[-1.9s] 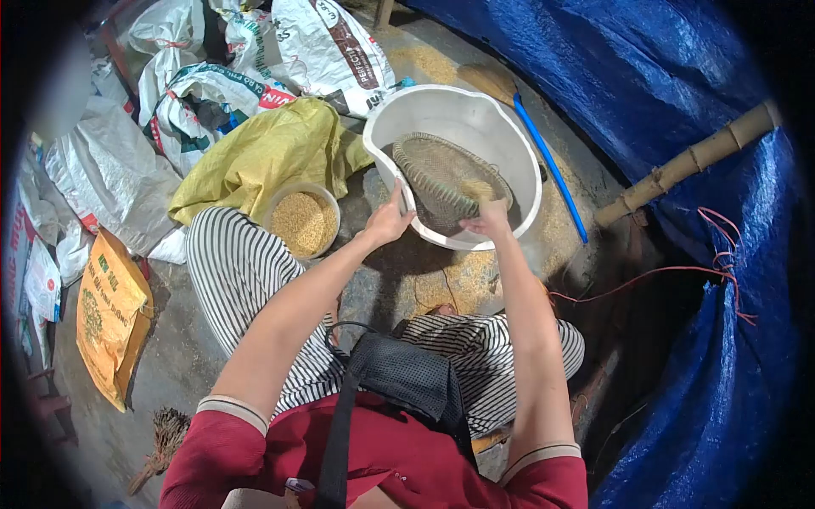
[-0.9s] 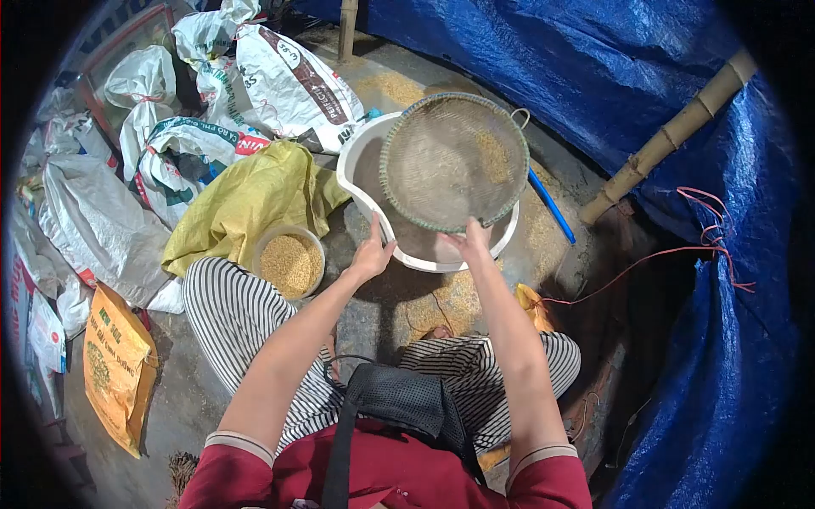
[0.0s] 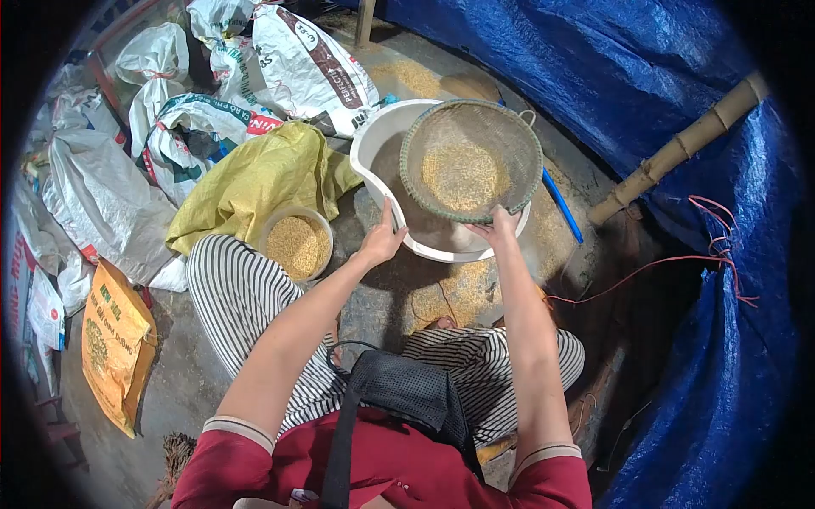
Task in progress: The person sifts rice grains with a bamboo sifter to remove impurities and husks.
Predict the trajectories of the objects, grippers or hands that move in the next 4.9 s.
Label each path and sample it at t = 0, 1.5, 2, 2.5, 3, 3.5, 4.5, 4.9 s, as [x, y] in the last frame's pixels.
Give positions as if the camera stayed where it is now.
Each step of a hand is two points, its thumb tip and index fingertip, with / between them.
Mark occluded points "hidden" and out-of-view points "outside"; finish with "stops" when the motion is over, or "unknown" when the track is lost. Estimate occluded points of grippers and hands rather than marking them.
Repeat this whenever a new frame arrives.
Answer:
round woven bamboo sifter: [471, 160] [476, 154] [467, 148] [486, 155] [468, 137] [465, 148] [478, 154] [469, 166]
right hand: [488, 205]/[502, 201] [482, 197]/[474, 192] [495, 203]/[520, 190] [502, 203]/[514, 197] [486, 189]/[462, 186] [478, 203]/[480, 198] [518, 198]/[537, 184] [509, 202]/[506, 202]

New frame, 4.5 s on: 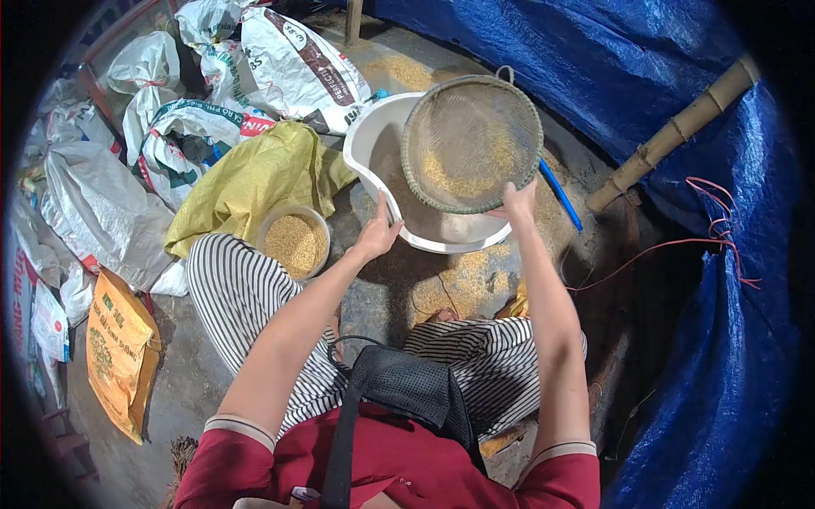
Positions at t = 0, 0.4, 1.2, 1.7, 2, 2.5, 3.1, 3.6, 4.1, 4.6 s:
round woven bamboo sifter: [471, 144] [463, 156] [453, 146] [460, 151] [486, 151] [481, 154] [467, 138] [467, 150] [442, 141] [453, 166]
left hand: [400, 223]/[376, 191] [407, 203]/[374, 178] [400, 134]/[393, 108] [394, 189]/[395, 177] [427, 186]/[427, 178] [436, 163]/[429, 129] [401, 186]/[398, 160] [401, 178]/[396, 148] [369, 138]/[372, 128] [390, 115]/[390, 111]
right hand: [514, 187]/[532, 172] [505, 191]/[502, 191] [499, 214]/[489, 215] [498, 196]/[529, 187] [520, 191]/[545, 180] [484, 221]/[478, 211] [492, 210]/[490, 210] [480, 223]/[475, 219] [528, 192]/[515, 202] [522, 198]/[510, 203]

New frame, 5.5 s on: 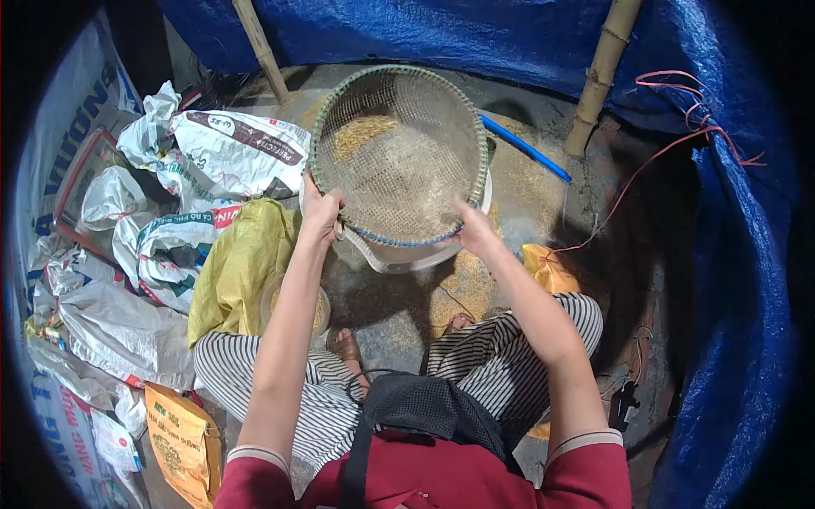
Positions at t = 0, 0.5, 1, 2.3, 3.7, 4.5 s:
round woven bamboo sifter: [399, 155] [395, 153] [392, 154] [374, 160] [384, 135] [386, 91]
small plastic bucket of grain: [295, 309] [295, 309] [295, 309] [295, 309] [298, 304] [322, 243]
left hand: [339, 198]/[321, 163] [332, 207]/[318, 178] [325, 202]/[310, 166] [307, 208]/[303, 192] [282, 323]/[282, 325] [300, 245]/[305, 248]
right hand: [453, 200]/[451, 202] [456, 207]/[459, 202] [447, 212]/[451, 207] [440, 202]/[448, 202] [417, 188]/[417, 193] [425, 166]/[425, 165]

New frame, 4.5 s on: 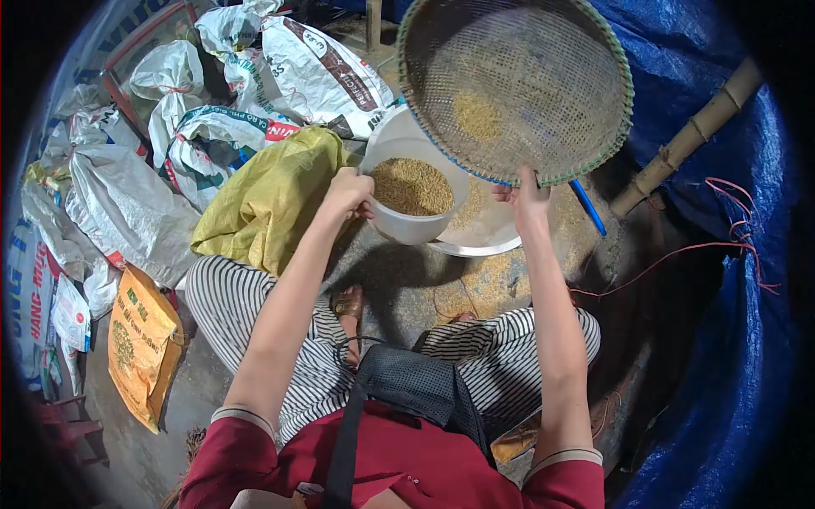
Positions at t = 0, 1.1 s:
round woven bamboo sifter: [514, 87] [467, 90]
small plastic bucket of grain: [413, 191] [423, 175]
left hand: [368, 185]/[370, 190] [393, 174]/[395, 169]

